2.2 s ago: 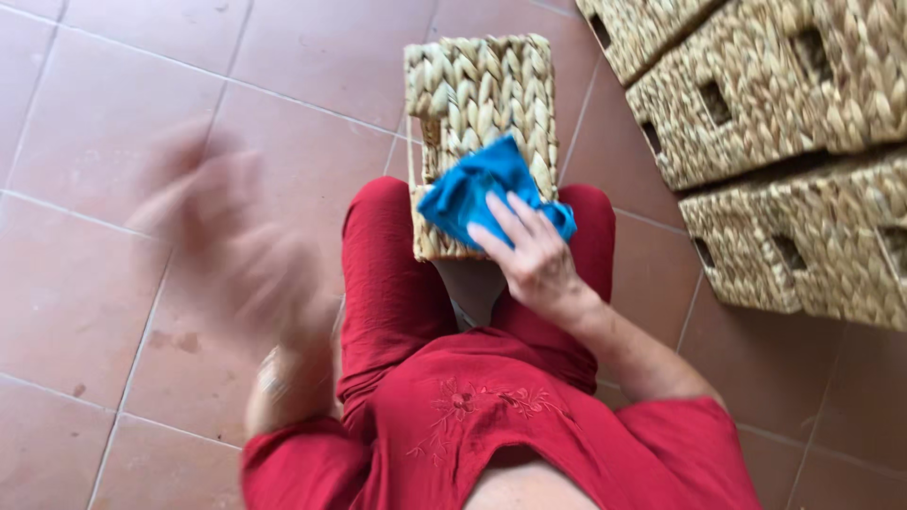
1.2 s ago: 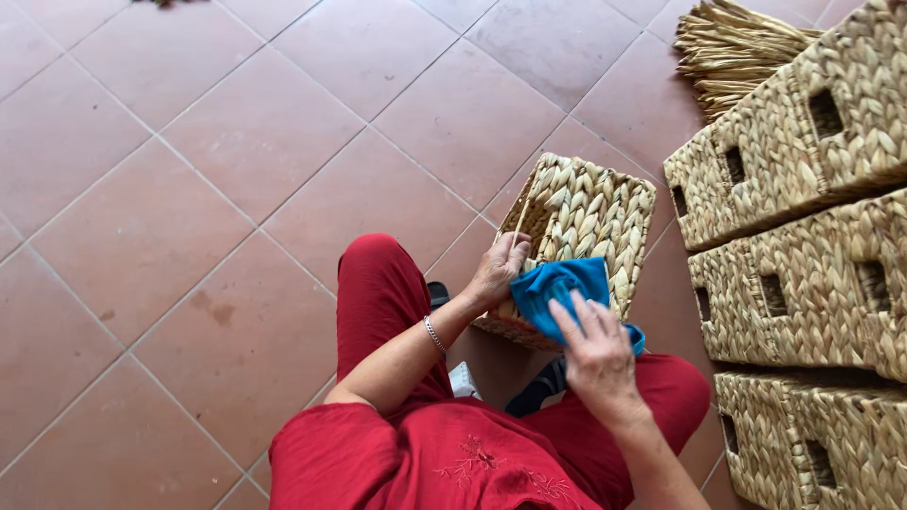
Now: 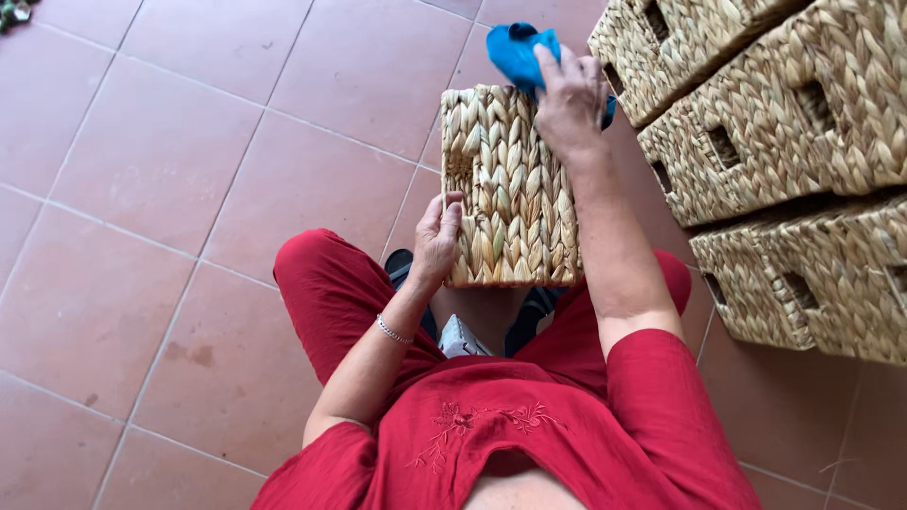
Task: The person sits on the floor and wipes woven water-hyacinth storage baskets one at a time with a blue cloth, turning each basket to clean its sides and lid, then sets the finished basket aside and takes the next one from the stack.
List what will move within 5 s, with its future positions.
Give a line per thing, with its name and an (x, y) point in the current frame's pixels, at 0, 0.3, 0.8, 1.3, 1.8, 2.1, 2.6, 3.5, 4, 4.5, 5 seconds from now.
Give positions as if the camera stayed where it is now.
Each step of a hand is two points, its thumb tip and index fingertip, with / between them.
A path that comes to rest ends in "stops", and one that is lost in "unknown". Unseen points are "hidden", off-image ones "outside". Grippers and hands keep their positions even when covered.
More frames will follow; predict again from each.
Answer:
blue cloth: (524, 57) (554, 87) (672, 121) (564, 214) (486, 185) (522, 36) (481, 235) (527, 215) (571, 68) (542, 189) (554, 198)
woven water-hyacinth basket: (510, 187) (498, 209) (546, 219) (518, 147) (512, 132) (513, 139) (506, 136) (507, 156) (522, 145) (508, 152) (518, 191)
left hand: (456, 208)/(462, 198) (416, 169)/(450, 171) (483, 138)/(507, 145) (453, 209)/(469, 210) (441, 193)/(448, 198) (448, 192)/(455, 201) (433, 197)/(448, 212) (439, 204)/(449, 221) (455, 196)/(462, 208) (441, 202)/(454, 219) (464, 237)/(462, 243)
right hand: (548, 87)/(541, 47) (566, 102)/(561, 66) (667, 156)/(690, 119) (572, 233)/(580, 202) (491, 215)/(479, 178) (514, 54)/(521, 6) (502, 251)/(476, 231) (512, 245)/(531, 199) (549, 80)/(586, 27) (523, 217)/(556, 175) (535, 220)/(574, 181)

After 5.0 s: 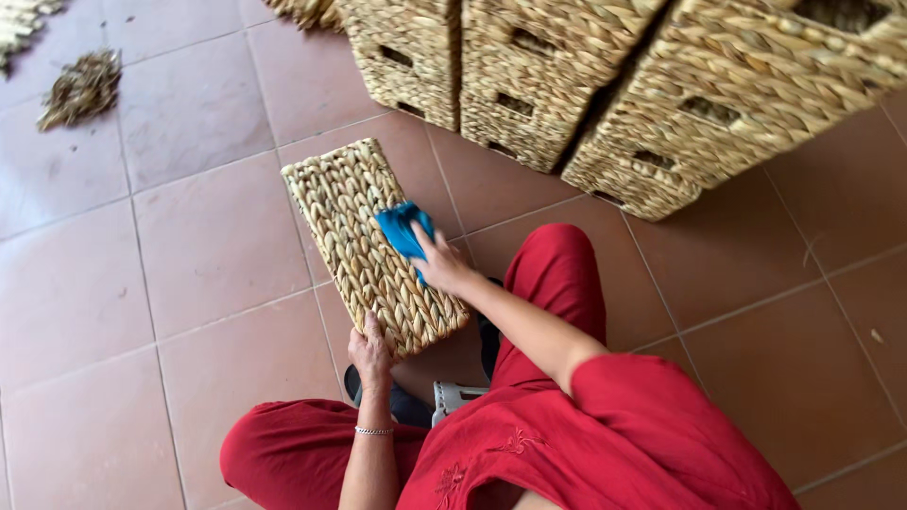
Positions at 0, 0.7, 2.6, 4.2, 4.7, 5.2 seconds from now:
blue cloth: (405, 231) (419, 220) (344, 216) (347, 236) (401, 207) (554, 142)
woven water-hyacinth basket: (374, 248) (358, 210) (224, 344) hidden (78, 386) (78, 386)
left hand: (368, 310)/(375, 315) (336, 256)/(331, 267) (25, 433)/(40, 419) unknown
right hand: (405, 257)/(409, 208) (409, 234)/(408, 206) (332, 201)/(331, 205) (332, 232)/(338, 225) (397, 196)/(393, 192) (561, 130)/(550, 124)

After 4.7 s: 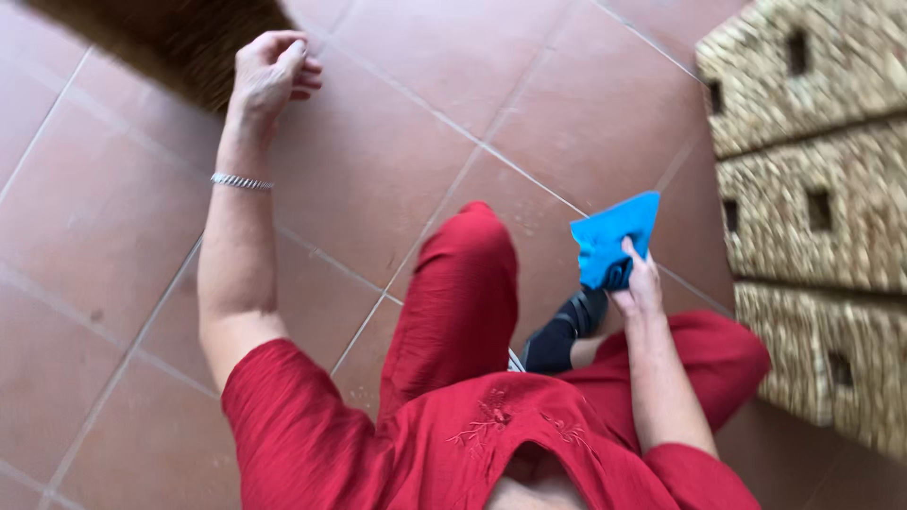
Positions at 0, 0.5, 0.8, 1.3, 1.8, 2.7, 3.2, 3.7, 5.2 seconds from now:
blue cloth: (614, 241) (780, 345) (850, 400) (887, 440) outside hidden hidden (768, 383) (882, 303)
woven water-hyacinth basket: hidden outside outside hidden hidden (822, 408) (682, 299) (657, 265) (702, 297)
left hand: (302, 43)/(311, 38) (760, 203)/(755, 192) outside unknown
right hand: (626, 235)/(619, 220) (803, 352)/(793, 325) (866, 415)/(862, 387) outside outside outside/(854, 481) (668, 390)/(655, 360) (750, 399)/(773, 383) (805, 266)/(786, 252)

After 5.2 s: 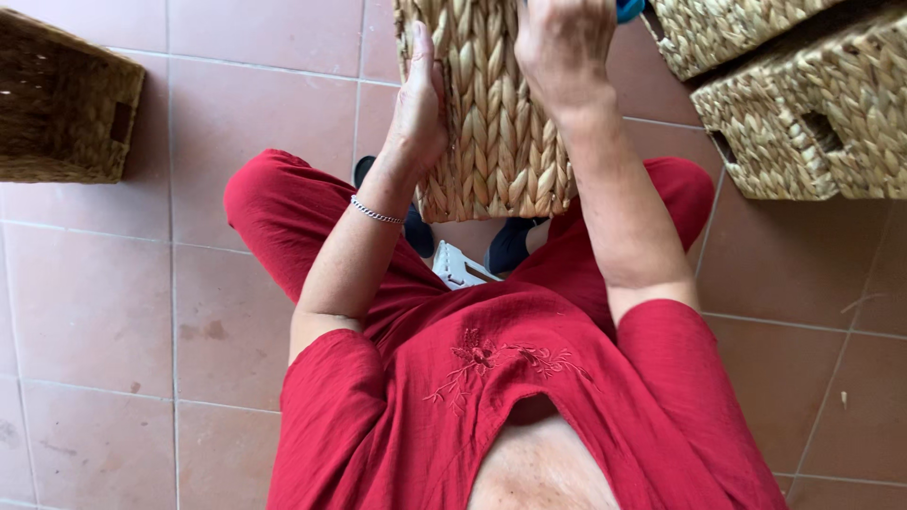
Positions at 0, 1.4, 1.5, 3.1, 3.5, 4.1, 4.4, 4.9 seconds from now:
blue cloth: (628, 10) (552, 42) (477, 101) hidden (404, 151) (564, 41) (409, 129) (550, 46)
woven water-hyacinth basket: (489, 102) (491, 86) (493, 62) (465, 115) (478, 98) (473, 114) (492, 99) (460, 117)
left hand: (417, 25)/(473, 44) (405, 59)/(448, 49) (384, 76)/(419, 61) (349, 124)/(344, 115) (337, 128)/(338, 117) (363, 145)/(357, 133) (339, 138)/(354, 129) (346, 128)/(353, 125)
right hand: (535, 14)/(527, 12) (561, 99)/(590, 35) (505, 158)/(504, 100) unknown

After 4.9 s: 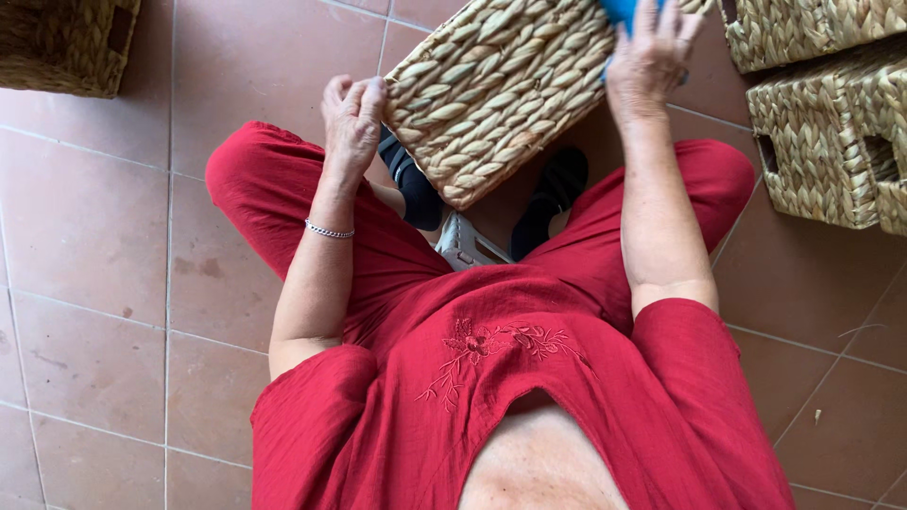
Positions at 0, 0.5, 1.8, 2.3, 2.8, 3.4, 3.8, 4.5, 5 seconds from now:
blue cloth: (626, 14) (641, 36) (659, 32) (492, 113) (578, 61) (518, 117) (640, 5) (535, 85) (704, 39)
woven water-hyacinth basket: (510, 85) (509, 91) (520, 95) (534, 75) (533, 79) (549, 77) (541, 88) stops
left hand: (380, 81)/(387, 77) (446, 128)/(468, 80) (457, 83)/(470, 82) (431, 39)/(450, 56) (456, 65)/(467, 57) (485, 41)/(484, 31) (483, 44)/(469, 52) (464, 22)/(452, 29) (464, 29)/(450, 41)
right hand: (620, 30)/outside (633, 43)/outside (657, 20)/outside (526, 150)/(507, 118) (563, 117)/(578, 73) (517, 181)/(501, 140) (631, 52)/outside (571, 121)/(554, 81) outside

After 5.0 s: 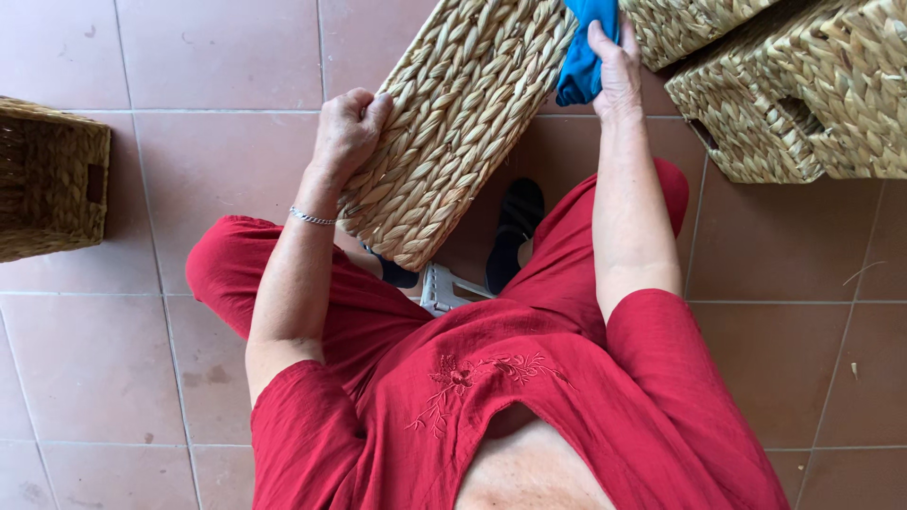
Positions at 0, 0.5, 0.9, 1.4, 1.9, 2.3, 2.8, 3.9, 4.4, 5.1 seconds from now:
blue cloth: (585, 50) (638, 25) (497, 111) (478, 128) (436, 165) (468, 106) (427, 221) (472, 104) (478, 196) (477, 184)
woven water-hyacinth basket: (461, 120) (484, 75) (442, 86) (448, 124) (452, 148) (463, 157) (475, 136) (456, 165) (454, 169) (434, 174)
left hand: (384, 97)/(377, 108) (376, 113)/(380, 120) (326, 97)/(337, 75) (350, 129)/(363, 127) (361, 170)/(371, 170) (389, 191)/(389, 166) (391, 183)/(402, 175) (370, 193)/(382, 179) (359, 199)/(372, 185) (371, 111)/(368, 95)
right hand: (595, 9)/outside (636, 8)/outside (487, 171)/(512, 117) (493, 167)/(489, 127) (458, 211)/(434, 184) (492, 142)/(472, 108) (448, 274)/(423, 248) (503, 131)/(488, 105) (493, 235)/(472, 208) (484, 218)/(477, 182)

